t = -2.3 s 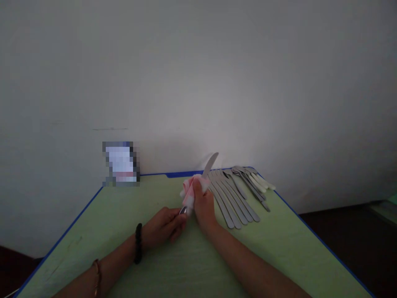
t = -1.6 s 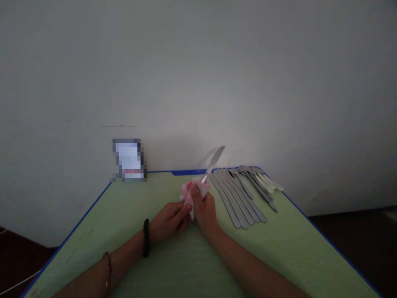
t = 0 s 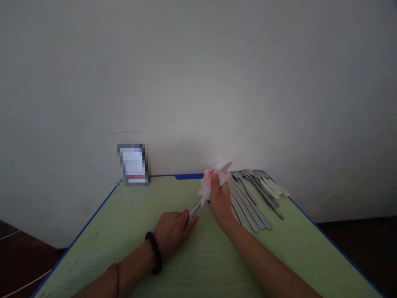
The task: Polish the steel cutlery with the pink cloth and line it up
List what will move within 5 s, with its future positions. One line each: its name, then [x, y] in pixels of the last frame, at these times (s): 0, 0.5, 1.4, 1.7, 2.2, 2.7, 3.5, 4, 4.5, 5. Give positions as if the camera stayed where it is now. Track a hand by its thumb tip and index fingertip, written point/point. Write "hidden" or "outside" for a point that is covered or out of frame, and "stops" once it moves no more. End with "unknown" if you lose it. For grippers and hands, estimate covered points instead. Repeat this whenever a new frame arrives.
steel table knife: [207, 192] [208, 195] [202, 195] [199, 194] [195, 201] [196, 199] [198, 197] [203, 195] [197, 182] [194, 188]
pink cloth: [212, 182] [211, 182] [197, 197] [194, 199] [194, 185] [195, 181] [201, 178] [205, 178] [194, 180] [193, 183]
left hand: [194, 216]/[187, 224] [196, 218]/[190, 228] [194, 216]/[189, 231] [196, 221]/[189, 233] [195, 221]/[190, 228] [195, 226]/[190, 234] [200, 219]/[196, 226] [203, 221]/[202, 219] [197, 204]/[197, 204] [198, 206]/[197, 209]
right hand: [213, 173]/[205, 179] [218, 168]/[207, 173] [201, 181]/[194, 195] [196, 184]/[190, 198] [195, 171]/[190, 185] [195, 168]/[191, 179] [205, 166]/[197, 173] [210, 166]/[202, 171] [197, 170]/[196, 184] [195, 172]/[193, 186]

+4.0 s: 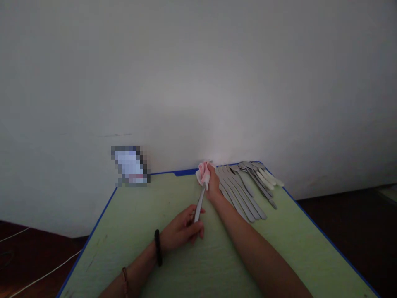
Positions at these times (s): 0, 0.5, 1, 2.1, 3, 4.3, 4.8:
steel table knife: [203, 192] [196, 181] [194, 187] [202, 194] [204, 180] [205, 177] [206, 177]
pink cloth: [203, 174] [193, 178] [192, 181] [201, 186] [194, 191] stops
left hand: [204, 220]/[203, 215] [197, 203]/[197, 201] [198, 205]/[197, 206] [200, 233]/[207, 214] [192, 206]/[190, 213] [186, 195]/[182, 193] [187, 194]/[185, 194]
right hand: [208, 162]/[200, 166] [195, 169]/[196, 181] [193, 170]/[192, 184] [204, 174]/[199, 185] [196, 180]/[197, 194] [189, 185]/[186, 187] [188, 187]/[187, 191]

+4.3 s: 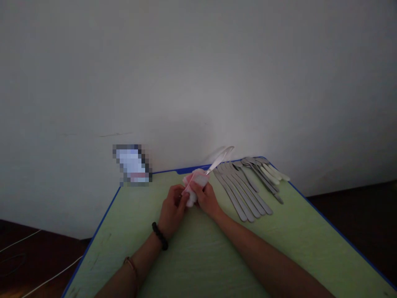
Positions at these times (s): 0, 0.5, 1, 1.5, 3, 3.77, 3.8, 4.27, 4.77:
steel table knife: [207, 173] [208, 173] [208, 173] [206, 173] [203, 172] [201, 173] [201, 173] [199, 174] [203, 182]
left hand: [188, 192]/[184, 190] [189, 191]/[187, 191] [188, 197]/[193, 191] [185, 196]/[189, 192] [187, 197]/[189, 197] [190, 208]/[188, 214] [190, 208]/[188, 214] [192, 207]/[190, 215] [199, 212]/[198, 221]
right hand: [191, 181]/[188, 185] [190, 184]/[190, 188] [195, 179]/[192, 181] [189, 184]/[190, 186] [193, 178]/[193, 195] [193, 186]/[190, 192] [193, 186]/[190, 192] [192, 185]/[191, 193] [202, 178]/[196, 184]

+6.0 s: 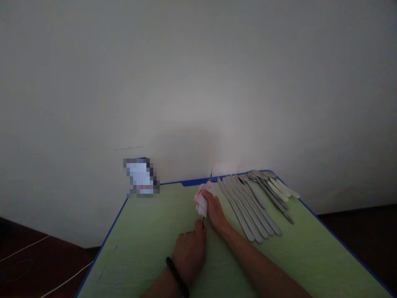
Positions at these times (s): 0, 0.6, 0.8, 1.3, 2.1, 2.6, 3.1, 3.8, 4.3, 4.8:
steel table knife: [207, 201] [201, 199] [199, 206] [202, 203] [207, 207] [212, 207] [199, 201] [203, 203] [200, 198] [204, 205]
pink cloth: [203, 198] [197, 197] [198, 192] [203, 185] [209, 194] [225, 189] [203, 192] [212, 189] [201, 195] [204, 191]
left hand: [201, 229]/[202, 229] [200, 220]/[202, 227] [197, 221]/[199, 229] [200, 225]/[195, 231] [204, 226]/[200, 236] [199, 219]/[200, 221] [195, 209]/[194, 208] [197, 212]/[197, 206] [195, 210]/[195, 206] [196, 216]/[200, 208]
right hand: [203, 190]/[200, 201] [200, 190]/[197, 200] [199, 185]/[197, 196] [203, 177]/[199, 183] [211, 186]/[207, 190] [228, 184]/[227, 186] [204, 187]/[201, 196] [215, 181]/[211, 184] [205, 186]/[197, 193] unknown

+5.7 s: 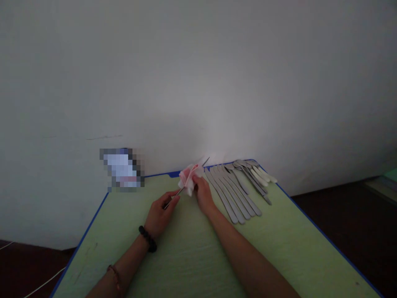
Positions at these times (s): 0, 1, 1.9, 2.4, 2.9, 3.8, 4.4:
steel table knife: [187, 182] [188, 193] [189, 192] [189, 191] [195, 189] [197, 179] [193, 180]
pink cloth: [189, 178] hidden [205, 176] [198, 176] [207, 176] [196, 179] [187, 181]
left hand: [179, 196]/[180, 192] [181, 202]/[184, 197] [163, 195]/[176, 199] [177, 198]/[184, 196] [178, 203]/[183, 194] [182, 197]/[180, 205] [186, 203]/[182, 212]

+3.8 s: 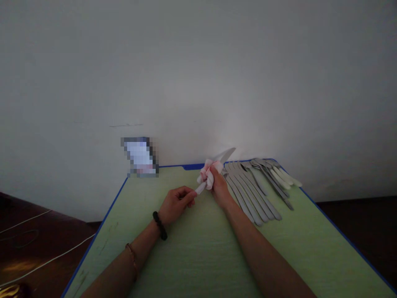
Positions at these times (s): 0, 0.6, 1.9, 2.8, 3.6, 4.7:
steel table knife: [212, 174] [208, 175] [209, 188] [205, 190] [183, 187] [165, 199]
pink cloth: [211, 174] [203, 175] [215, 172] [217, 170] [182, 199] [206, 225]
left hand: [197, 191]/[194, 198] [200, 197]/[196, 205] [200, 207]/[193, 216] [195, 205]/[184, 214] [170, 166]/[174, 177] [130, 158]/[127, 177]

